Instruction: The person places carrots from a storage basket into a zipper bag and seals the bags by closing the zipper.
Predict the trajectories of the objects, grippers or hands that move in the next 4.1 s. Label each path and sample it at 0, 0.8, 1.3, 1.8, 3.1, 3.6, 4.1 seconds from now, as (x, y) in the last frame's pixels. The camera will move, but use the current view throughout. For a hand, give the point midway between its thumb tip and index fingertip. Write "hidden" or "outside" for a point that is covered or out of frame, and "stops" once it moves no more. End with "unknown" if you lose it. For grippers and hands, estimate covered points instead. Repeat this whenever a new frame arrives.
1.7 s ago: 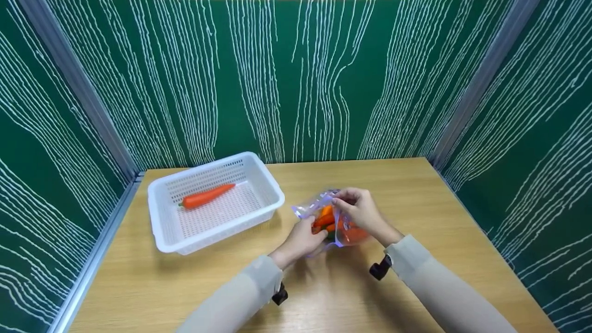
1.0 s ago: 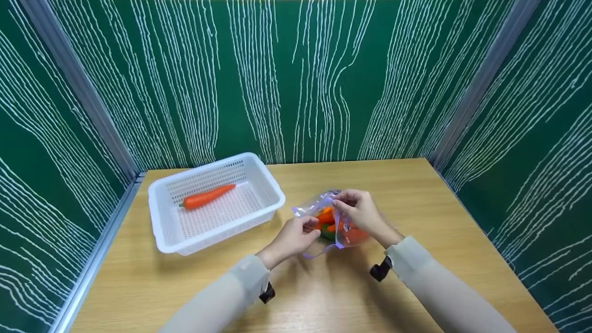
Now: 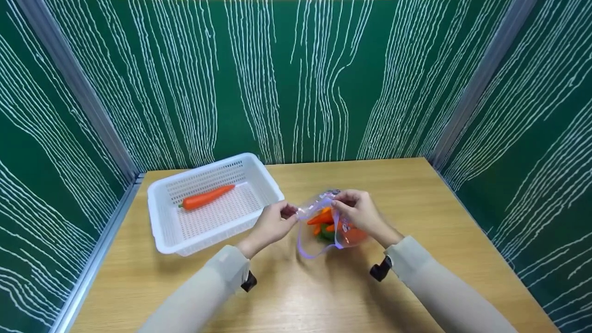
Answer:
left hand: (310, 213) (282, 196) (265, 189) (248, 186) (218, 173) (206, 166) (210, 185)

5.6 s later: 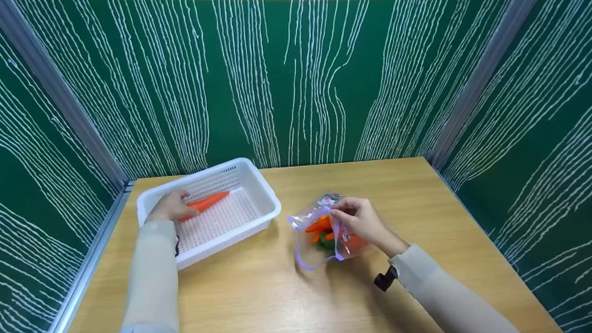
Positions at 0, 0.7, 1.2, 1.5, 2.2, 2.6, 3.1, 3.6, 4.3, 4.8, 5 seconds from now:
orange carrot: (202, 205) (203, 209) (202, 201) (202, 193) (211, 192) (215, 193) (225, 203) (244, 212) (269, 233) (275, 238) (277, 238)
left hand: (206, 201) (206, 214) (205, 208) (205, 200) (215, 198) (220, 200) (230, 209) (249, 219) (272, 238) (280, 244) (280, 245)

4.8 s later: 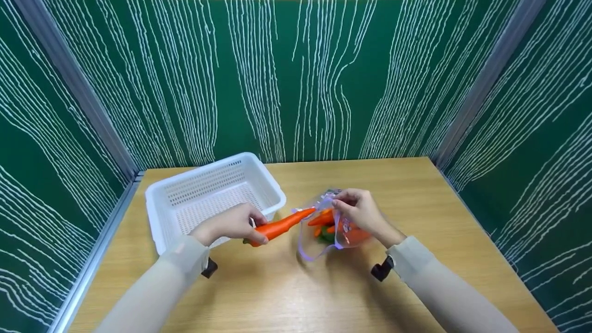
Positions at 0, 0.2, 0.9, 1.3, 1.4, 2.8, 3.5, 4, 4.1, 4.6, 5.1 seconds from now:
orange carrot: (278, 227) (280, 226) (305, 237) (312, 233) (313, 229) (332, 229) (345, 234) (346, 238) (346, 238) hidden hidden
left hand: (282, 235) (282, 235) (306, 241) (317, 239) (320, 236) (341, 230) (344, 230) (338, 231) (336, 231) (327, 225) (316, 218)

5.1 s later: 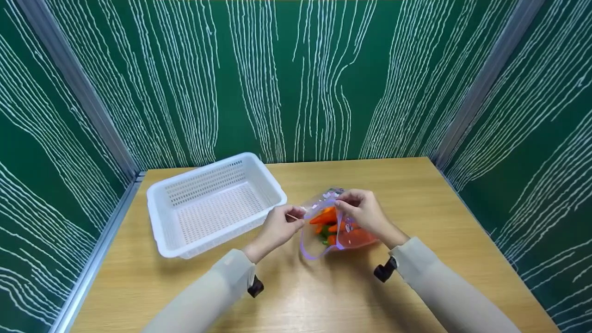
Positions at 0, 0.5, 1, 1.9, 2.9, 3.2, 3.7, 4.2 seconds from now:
clear zipper bag with purple seal: (336, 224) (337, 224) (337, 224) (339, 225) (333, 217) (331, 214) (331, 211) (331, 203)
left hand: (317, 217) (311, 213) (308, 209) (311, 209) (306, 186) (304, 181) (301, 178) (296, 177)
right hand: (346, 202) (346, 202) (347, 202) (350, 205) (355, 211) (356, 222) (354, 234) (366, 217)

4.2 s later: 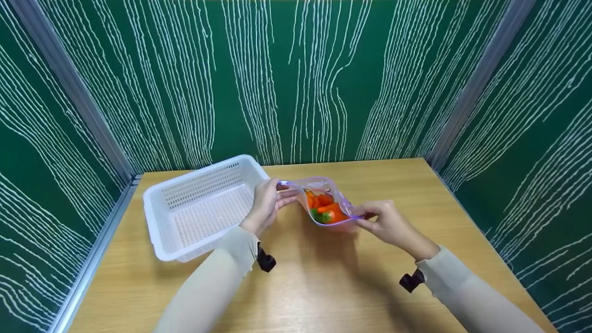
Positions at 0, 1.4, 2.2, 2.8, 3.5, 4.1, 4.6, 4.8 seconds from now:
clear zipper bag with purple seal: (327, 204) (330, 195) (328, 192) (323, 195) stops
left hand: (292, 179) (295, 179) (301, 175) stops
right hand: (363, 218) (393, 184) (377, 169) (336, 167) (310, 170) (308, 171) (312, 169) (315, 168)

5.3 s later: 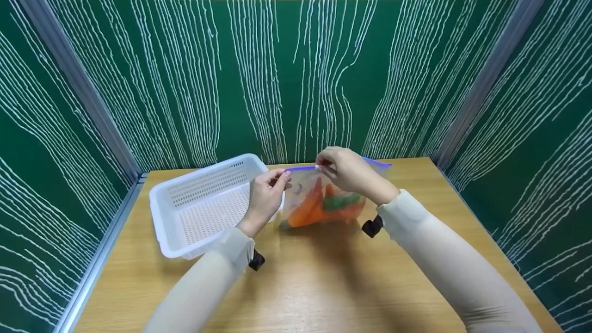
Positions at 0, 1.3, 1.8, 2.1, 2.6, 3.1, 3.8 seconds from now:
clear zipper bag with purple seal: (324, 196) (321, 197) (320, 196) (321, 196) (321, 199) (324, 207) (329, 225)
left hand: (302, 173) (290, 174) (286, 174) (286, 174) (286, 178) (291, 190) (300, 219)
right hand: (330, 167) (366, 164) (379, 164) (387, 164) (387, 169) (393, 184) (395, 214)

